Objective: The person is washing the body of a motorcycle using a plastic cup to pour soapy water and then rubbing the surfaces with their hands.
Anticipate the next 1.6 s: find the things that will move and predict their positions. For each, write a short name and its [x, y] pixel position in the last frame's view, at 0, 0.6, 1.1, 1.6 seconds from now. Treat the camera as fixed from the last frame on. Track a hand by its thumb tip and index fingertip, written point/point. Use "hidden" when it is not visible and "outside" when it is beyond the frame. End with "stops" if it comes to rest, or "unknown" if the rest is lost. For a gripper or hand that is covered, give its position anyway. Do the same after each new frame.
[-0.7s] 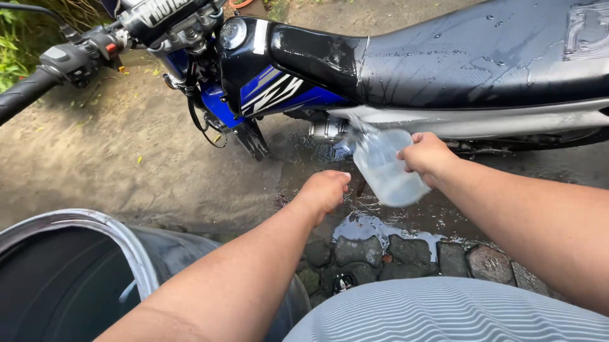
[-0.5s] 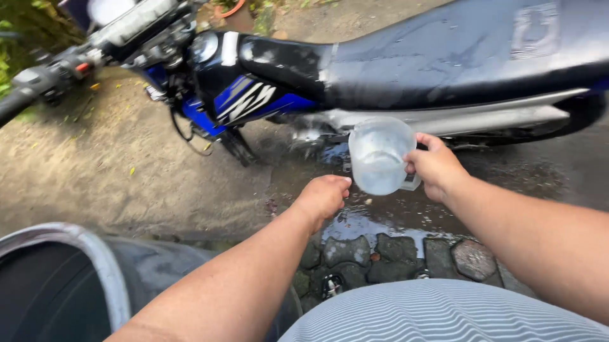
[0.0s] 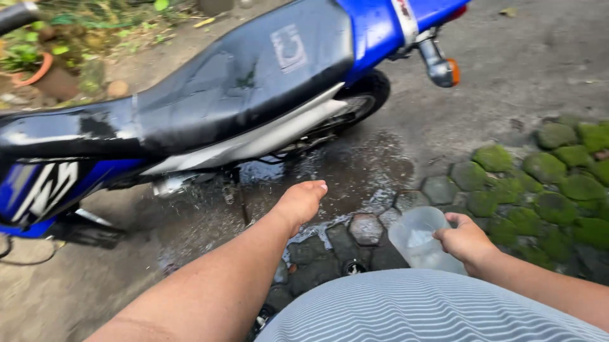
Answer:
translucent plastic cup: [424, 240] [356, 156] [445, 219] [424, 141]
left hand: [325, 188]/[327, 185] [313, 159]/[314, 161] [299, 182]/[302, 184] [272, 201]/[274, 204]
right hand: [435, 236]/[443, 218] [366, 150]/[374, 135] [461, 207]/[464, 198] [392, 133]/[396, 130]

